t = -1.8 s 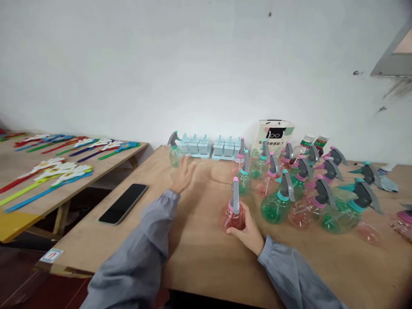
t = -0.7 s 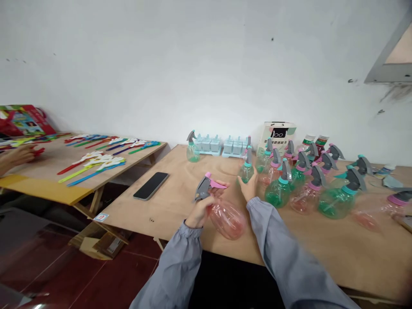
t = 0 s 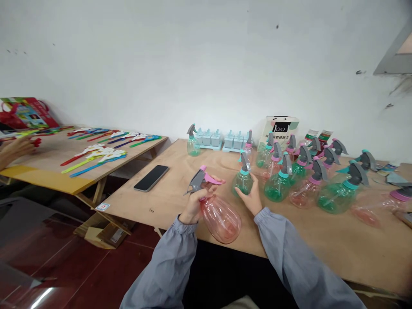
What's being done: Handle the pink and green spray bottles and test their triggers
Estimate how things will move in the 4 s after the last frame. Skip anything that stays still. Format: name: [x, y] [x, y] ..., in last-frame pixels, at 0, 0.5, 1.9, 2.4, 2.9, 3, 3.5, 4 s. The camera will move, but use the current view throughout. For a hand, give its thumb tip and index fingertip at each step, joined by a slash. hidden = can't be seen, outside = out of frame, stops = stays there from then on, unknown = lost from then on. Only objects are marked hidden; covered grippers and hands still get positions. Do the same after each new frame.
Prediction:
pink spray bottle: [217, 211] [222, 211] [177, 167] [181, 159] [184, 151] stops
green spray bottle with teal collar: [243, 179] [243, 179] [236, 183] [235, 184] [233, 183] [235, 185] [218, 181] [216, 198]
left hand: [212, 193]/[214, 186] [217, 194]/[217, 188] [185, 167]/[175, 159] unknown
right hand: [237, 186]/[249, 173] [236, 187]/[248, 173] [232, 192]/[242, 175] [230, 194]/[240, 177] [226, 196]/[239, 178] [225, 197]/[239, 178] [239, 161]/[250, 155] [237, 159]/[253, 155]

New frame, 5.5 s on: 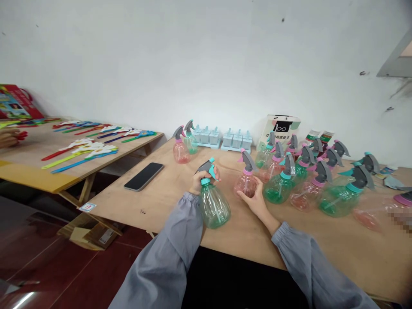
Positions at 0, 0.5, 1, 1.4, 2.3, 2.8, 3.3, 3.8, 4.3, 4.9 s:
green spray bottle with teal collar: [212, 199] [214, 196] [209, 187] [163, 172] [169, 156] [172, 158] stops
pink spray bottle: [247, 180] [247, 180] [247, 181] [246, 182] [244, 181] [242, 185] [226, 185] [225, 191] [227, 190] [228, 189]
green spray bottle with teal collar: [280, 185] [280, 185] [280, 185] [280, 185] [280, 185] [280, 185] [280, 185] [267, 184] [255, 181] [255, 182]
left hand: [211, 175]/[214, 172] [211, 174]/[215, 168] [208, 169]/[211, 163] [172, 152]/[169, 150] [180, 159]/[163, 151] [243, 182]/[229, 159] [217, 163]/[219, 161] [215, 168]/[221, 161] [215, 170]/[218, 167] [215, 170]/[217, 167]
right hand: [239, 191]/[252, 177] [239, 191]/[252, 177] [238, 191]/[252, 177] [237, 192]/[251, 178] [236, 193]/[249, 178] [230, 200]/[244, 178] [285, 179]/[312, 170] [259, 181]/[273, 169] [247, 186]/[260, 171] [247, 186]/[259, 172]

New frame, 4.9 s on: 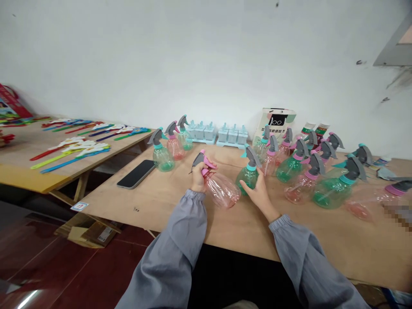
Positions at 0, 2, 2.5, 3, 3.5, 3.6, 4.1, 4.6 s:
pink spray bottle: [220, 185] [142, 172] [144, 168] stops
green spray bottle with teal collar: [248, 176] [248, 176] [249, 177] [236, 182] [224, 186] [222, 188] [221, 186] [223, 189]
pink spray bottle: [270, 159] [270, 159] [270, 159] [270, 159] [272, 160] [271, 160] [253, 171] [251, 171]
left hand: [208, 166]/[210, 162] [145, 150]/[138, 150] unknown
right hand: [241, 181]/[253, 166] [241, 180]/[254, 167] [240, 181]/[253, 167] [227, 194]/[237, 173] [259, 165]/[279, 157] [255, 165]/[277, 157] [241, 181]/[257, 165] [241, 181]/[254, 165]

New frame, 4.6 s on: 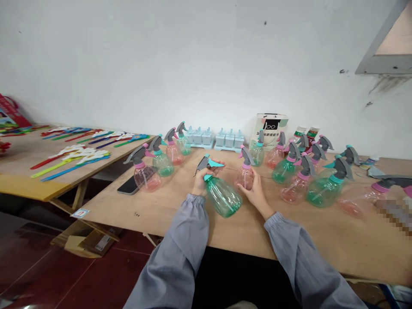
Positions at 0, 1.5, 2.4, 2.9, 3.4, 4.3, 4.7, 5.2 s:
green spray bottle with teal collar: [221, 191] [211, 182] [195, 167] [196, 143] stops
pink spray bottle: [247, 173] [246, 173] [245, 174] [244, 175] [241, 177] [213, 182] stops
green spray bottle with teal collar: [257, 151] [257, 151] [257, 151] [257, 151] [257, 151] [256, 151] [255, 153] [254, 164]
left hand: [211, 172]/[214, 164] [209, 164]/[208, 160] [200, 171]/[191, 164] [203, 144]/[195, 146] [202, 141]/[202, 139] [213, 163]/[213, 160] [207, 167]/[207, 165] [205, 168]/[205, 166]
right hand: [238, 184]/[250, 168] [238, 184]/[250, 168] [237, 184]/[250, 168] [238, 185]/[249, 169] [235, 188]/[247, 171] [254, 152]/[266, 147] [248, 155]/[262, 150] [247, 169]/[261, 161]

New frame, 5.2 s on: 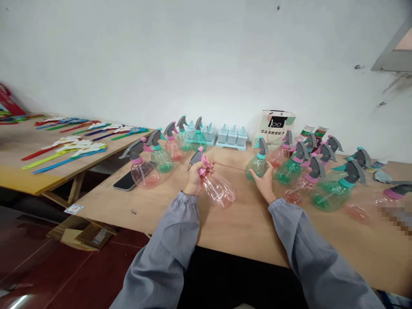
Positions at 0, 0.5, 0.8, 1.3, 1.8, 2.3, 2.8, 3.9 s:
pink spray bottle: [216, 185] [215, 185] [214, 185] [213, 184] [194, 174] [189, 163] hidden [192, 146]
green spray bottle with teal collar: [258, 164] [258, 167] [257, 169] [257, 169] [256, 169] [254, 172] [251, 173] [226, 186]
right hand: [250, 169]/[265, 160] [250, 173]/[265, 164] [250, 175]/[264, 165] [249, 175]/[264, 165] [249, 176]/[263, 165] [247, 178]/[260, 167] [244, 180]/[257, 168] [313, 171]/[332, 164]

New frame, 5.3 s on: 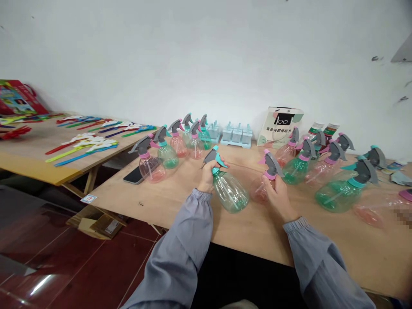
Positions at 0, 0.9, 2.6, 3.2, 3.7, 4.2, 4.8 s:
green spray bottle with teal collar: [227, 186] [227, 182] [189, 153] stops
pink spray bottle: [265, 182] [266, 183] [262, 184] [236, 183] [236, 189] [234, 188] [231, 185]
green spray bottle with pink collar: [298, 167] [298, 167] [298, 167] [298, 167] [294, 165] [260, 173] [259, 172]
left hand: [219, 165]/[221, 161] [219, 162]/[221, 158] [203, 154]/[189, 143] [241, 167]/[239, 156] [237, 165]/[236, 159] unknown
right hand: [263, 178]/[264, 174] [263, 177]/[263, 175] [254, 181]/[259, 175] [283, 173]/[283, 163] [280, 170]/[305, 168] [252, 183]/[267, 171] [251, 184]/[266, 170]

